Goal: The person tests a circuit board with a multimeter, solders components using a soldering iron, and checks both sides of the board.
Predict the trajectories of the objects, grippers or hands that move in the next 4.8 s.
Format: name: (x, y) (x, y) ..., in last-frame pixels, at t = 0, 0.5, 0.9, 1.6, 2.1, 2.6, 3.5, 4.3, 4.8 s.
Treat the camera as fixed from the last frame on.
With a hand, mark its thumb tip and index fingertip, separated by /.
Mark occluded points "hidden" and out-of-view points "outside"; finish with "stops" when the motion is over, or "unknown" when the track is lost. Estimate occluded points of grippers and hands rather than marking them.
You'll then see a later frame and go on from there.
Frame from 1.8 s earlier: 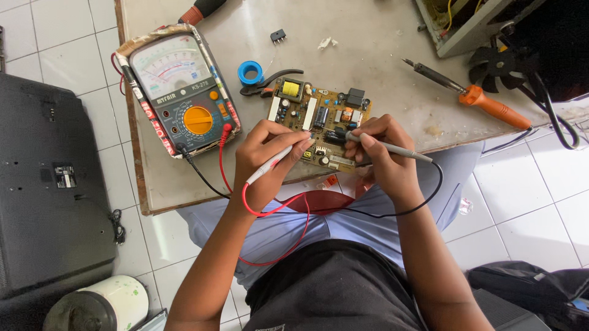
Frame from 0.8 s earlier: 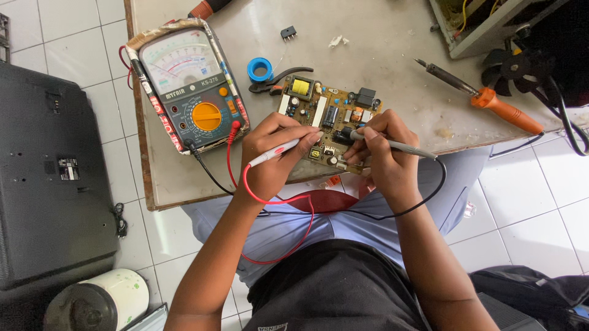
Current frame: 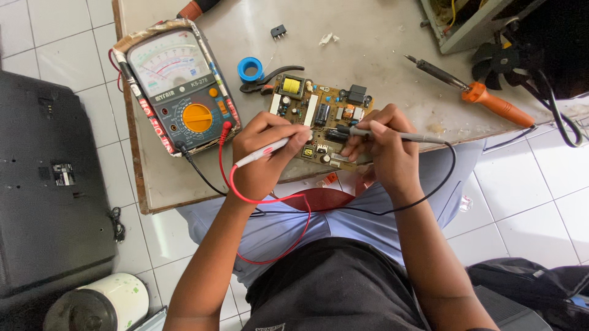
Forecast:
circuit board: (319, 121) (319, 121) (319, 121) (319, 125) (310, 130) (310, 129) (303, 131) (356, 153) (382, 176)
multimeter probe with red lead: (263, 152) (281, 153) (351, 255) (398, 214) (389, 215) stops
multimeter probe with black lead: (391, 135) (390, 150) (401, 243) (438, 236) (440, 235) (435, 231) (422, 219) stops
left hand: (305, 132)/(306, 126) (309, 140)/(322, 108) (386, 268)/(383, 225) (353, 137)/(323, 139) (344, 143)/(318, 139) (343, 141)/(319, 137) (327, 181)/(337, 180) (371, 79)/(374, 81) (355, 93)/(363, 100)
right hand: (376, 124)/(363, 130) (359, 152)/(363, 152) (384, 240)/(391, 245) (418, 236)/(431, 237) (422, 240)/(433, 238) (418, 234)/(431, 234) (344, 165)/(334, 140) (393, 118)/(350, 113) (422, 142)/(381, 143)

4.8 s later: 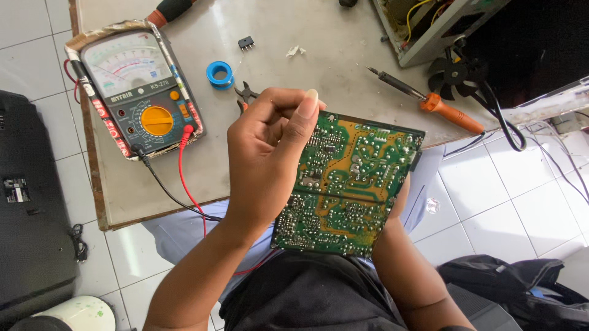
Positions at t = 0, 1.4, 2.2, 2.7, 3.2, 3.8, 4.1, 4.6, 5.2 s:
circuit board: (345, 184) (362, 195) (287, 268) (285, 276) (296, 276) (296, 270) (292, 281) (293, 270) (288, 217)
left hand: (312, 105)/(323, 112) (319, 154)/(317, 118) (234, 276)/(287, 208) (252, 266)/(283, 223) (267, 267)/(294, 227) (241, 247)/(322, 241) (249, 232)/(303, 238) (256, 224)/(280, 210) (254, 222)/(260, 205)
right hand: (380, 150)/(345, 152) (363, 225)/(340, 178) (309, 268)/(292, 236) (297, 264)/(290, 244) (307, 267)/(302, 250) (408, 252)/(433, 225) (425, 122)/(451, 101) (328, 246)/(311, 218) (289, 256)/(315, 231)

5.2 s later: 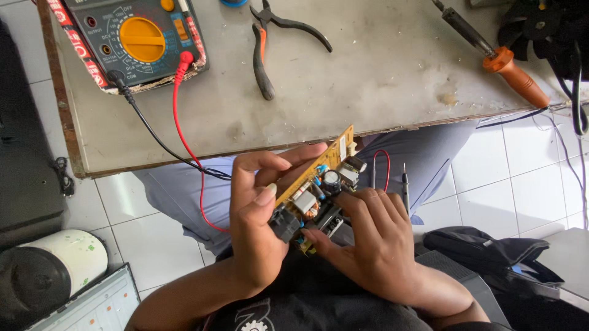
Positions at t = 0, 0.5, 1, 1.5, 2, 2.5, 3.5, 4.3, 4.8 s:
circuit board: (318, 191) (330, 197) (329, 195) (330, 194) (325, 195) (322, 221) (331, 246) (328, 246) (323, 239)
multimeter probe with black lead: (405, 188) (405, 188) (405, 188) (405, 188) (405, 187) (444, 224) (363, 273) (353, 269) (348, 259)
left hand: (275, 195)/(282, 172) (312, 214)/(316, 182) (325, 204)/(327, 181) (325, 202)/(328, 183) (301, 180)/(315, 163) (314, 248)/(309, 198) (315, 271)/(310, 225) (314, 271)/(306, 226) (312, 267)/(300, 221)
right hand: (306, 231)/(338, 206) (325, 231)/(342, 220) (328, 215)/(343, 219) (325, 216)/(335, 211) (389, 187)/(412, 180) (439, 222)/(431, 208) (375, 280)/(390, 285) (361, 263)/(359, 267) (353, 265)/(352, 261)

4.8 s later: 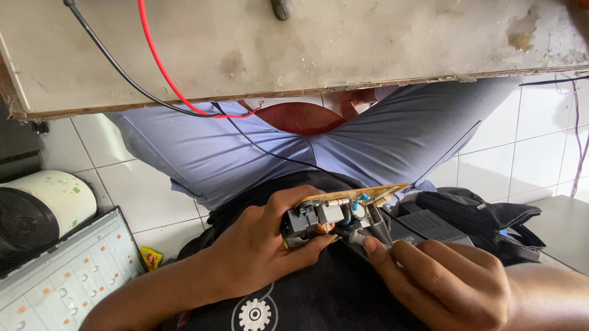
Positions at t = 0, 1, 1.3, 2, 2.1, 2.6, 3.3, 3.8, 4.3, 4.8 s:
circuit board: (339, 215) (341, 221) (344, 220) (340, 211) (341, 211) (347, 225) (342, 218) (340, 213) (342, 216) (345, 223)
multimeter probe with black lead: (370, 243) (382, 254) (389, 253) (374, 244) (375, 244) (394, 252) (378, 240) (374, 236) (374, 239) (394, 250)
left hand: (323, 244)/(313, 193) (327, 250)/(316, 195) (329, 249)/(319, 197) (326, 246)/(312, 188) (327, 247)/(313, 188) (332, 249)/(323, 202) (329, 247)/(321, 197) (328, 246)/(311, 192) (330, 247)/(316, 189) (332, 250)/(321, 201)
right hand: (376, 251)/(376, 246) (378, 243)/(384, 256) (389, 258)/(382, 256) (385, 248)/(377, 250) (393, 251)/(377, 250) (412, 257)/(387, 256) (379, 256)/(379, 247) (376, 246)/(377, 242) (377, 247)/(380, 244) (405, 254)/(390, 258)

